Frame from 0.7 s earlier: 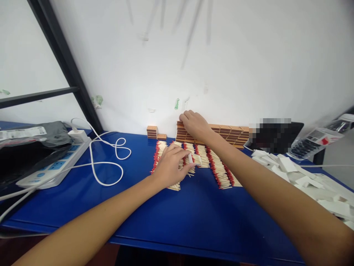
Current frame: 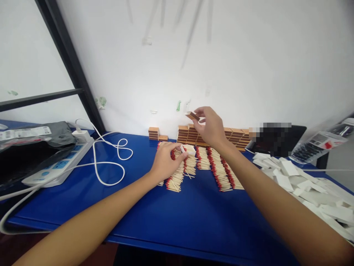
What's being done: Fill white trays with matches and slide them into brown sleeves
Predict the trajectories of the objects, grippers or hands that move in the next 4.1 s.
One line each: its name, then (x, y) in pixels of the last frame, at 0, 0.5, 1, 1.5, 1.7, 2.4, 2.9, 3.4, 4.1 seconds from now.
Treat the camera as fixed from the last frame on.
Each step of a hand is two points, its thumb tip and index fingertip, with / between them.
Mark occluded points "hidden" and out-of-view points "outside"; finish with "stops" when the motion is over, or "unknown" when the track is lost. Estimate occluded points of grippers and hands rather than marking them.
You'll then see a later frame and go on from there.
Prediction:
white matchbox tray: (188, 150) (192, 149) (195, 149) (193, 148) (198, 151) (200, 151) (199, 158) (199, 159) (181, 137)
brown matchbox sleeve: (192, 116) (214, 144) (212, 147) (207, 146) (202, 151) (199, 151) (198, 157) (197, 158) (178, 137)
left hand: (186, 153)/(184, 149) (191, 153)/(187, 146) (193, 155)/(190, 149) (194, 153)/(190, 145) (196, 157)/(193, 149) (192, 158)/(194, 146) (204, 164)/(197, 153) (202, 166)/(194, 147) (154, 133)/(151, 127)
right hand: (195, 121)/(193, 114) (220, 149)/(216, 146) (216, 153)/(209, 151) (208, 155)/(214, 136) (205, 161)/(203, 138) (204, 161)/(202, 144) (200, 167)/(200, 154) (199, 167)/(198, 155) (178, 141)/(179, 137)

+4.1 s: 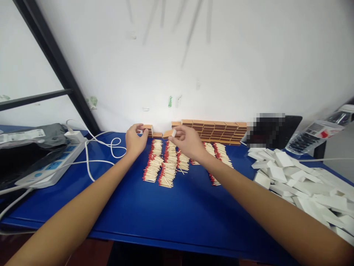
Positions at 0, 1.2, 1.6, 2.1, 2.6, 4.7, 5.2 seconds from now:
brown matchbox sleeve: (169, 134) (156, 133) stops
white matchbox tray: hidden hidden hidden (257, 148) (260, 150) (244, 142) (190, 166)
left hand: (146, 130)/(143, 125) (147, 138)/(145, 131) (144, 135)/(141, 128) (166, 138)/(166, 139) (170, 142)/(171, 142) (172, 145)/(174, 148) (191, 174)/(193, 155)
right hand: (169, 138)/(170, 133) (158, 135)/(162, 130) (162, 131)/(164, 130) (254, 147)/(257, 149) (259, 155)/(269, 151) (246, 140)/(244, 142) (187, 160)/(186, 159)

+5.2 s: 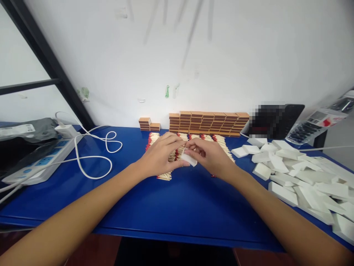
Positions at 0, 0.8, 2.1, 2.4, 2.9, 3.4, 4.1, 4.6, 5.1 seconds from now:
white matchbox tray: (189, 157) (175, 135) (185, 150) (181, 142) (179, 139) (180, 139) (183, 148) (186, 150) (181, 144)
red-tipped match: hidden (180, 163) (186, 150) hidden hidden hidden hidden hidden hidden
red-tipped match: hidden hidden hidden hidden (185, 161) (186, 157) (189, 147) (187, 149) hidden
left hand: (190, 165)/(192, 146) (173, 140)/(171, 133) (187, 159)/(183, 148) (183, 150)/(178, 140) (179, 145)/(176, 137) (179, 146)/(176, 138) (183, 156)/(180, 146) (185, 160)/(186, 147) (178, 152)/(180, 139)
right hand: (185, 151)/(185, 151) (182, 165)/(186, 165) (193, 152)/(192, 154) (193, 147)/(193, 151) (187, 162)/(189, 165) (189, 162)/(191, 165) (193, 149)/(197, 153) (193, 151)/(196, 154) (195, 162)/(197, 166)

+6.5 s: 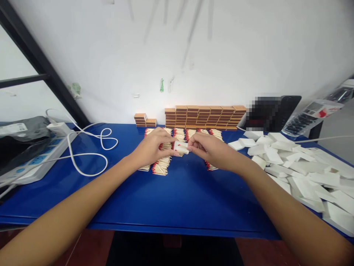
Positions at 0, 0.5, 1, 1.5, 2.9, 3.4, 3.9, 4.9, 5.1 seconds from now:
white matchbox tray: (181, 147) (177, 137) (175, 134) (175, 134) (175, 136) (181, 145) (176, 137) stops
red-tipped match: hidden hidden (178, 156) (177, 157) (184, 157) (183, 145) hidden hidden hidden
left hand: (180, 157)/(180, 145) (178, 144)/(173, 136) (176, 140)/(171, 134) (176, 141)/(171, 134) (176, 143)/(172, 134) (185, 154)/(181, 143) (177, 142)/(172, 135) stops
right hand: (189, 148)/(191, 150) (189, 145)/(189, 148) (182, 158)/(182, 160) (182, 157)/(181, 159) (189, 157)/(191, 161) (187, 146)/(189, 149) (191, 157)/(193, 159) (187, 155)/(186, 158) (187, 157)/(188, 160)

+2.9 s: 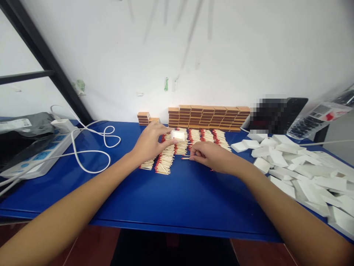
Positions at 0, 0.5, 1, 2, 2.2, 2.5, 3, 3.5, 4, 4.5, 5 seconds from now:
white matchbox tray: (179, 135) (184, 144) (180, 135) stops
red-tipped match: (186, 156) (186, 144) hidden hidden hidden hidden hidden hidden hidden hidden hidden
red-tipped match: (186, 159) (186, 159) (188, 156) (184, 154) (185, 156) (185, 158) (186, 146) (196, 162) (196, 162) (195, 152) (181, 156)
left hand: (179, 141)/(175, 133) (188, 153)/(184, 142) (181, 141)/(175, 134) (180, 141)/(177, 134) (180, 142)/(177, 134) (180, 142)/(176, 136) (181, 143)/(175, 135) (183, 145)/(177, 137) (182, 143)/(178, 135) stops
right hand: (192, 156)/(194, 160) (190, 145)/(192, 148) (194, 156)/(196, 158) (189, 154)/(189, 157) (190, 156)/(190, 159) (189, 158)/(190, 161) (191, 147)/(192, 149) (194, 140)/(195, 142) (195, 148)/(196, 150) (191, 155)/(193, 159) (182, 154)/(185, 156)

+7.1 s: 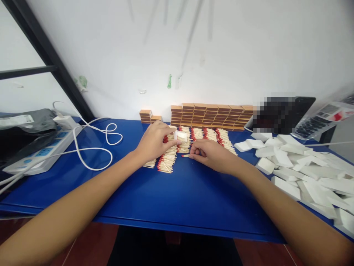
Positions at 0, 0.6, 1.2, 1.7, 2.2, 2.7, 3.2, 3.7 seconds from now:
red-tipped match: (186, 156) (192, 141) (188, 140) hidden hidden hidden hidden hidden
left hand: (182, 142)/(177, 134) (184, 145)/(180, 136) (189, 146)/(183, 138) (184, 140)/(179, 135) stops
right hand: (191, 155)/(193, 158) (195, 144)/(198, 147) (195, 141)/(195, 144) (189, 155)/(186, 156) (189, 155)/(188, 157) (194, 156)/(196, 159) (189, 156)/(188, 157) (189, 155)/(190, 159)

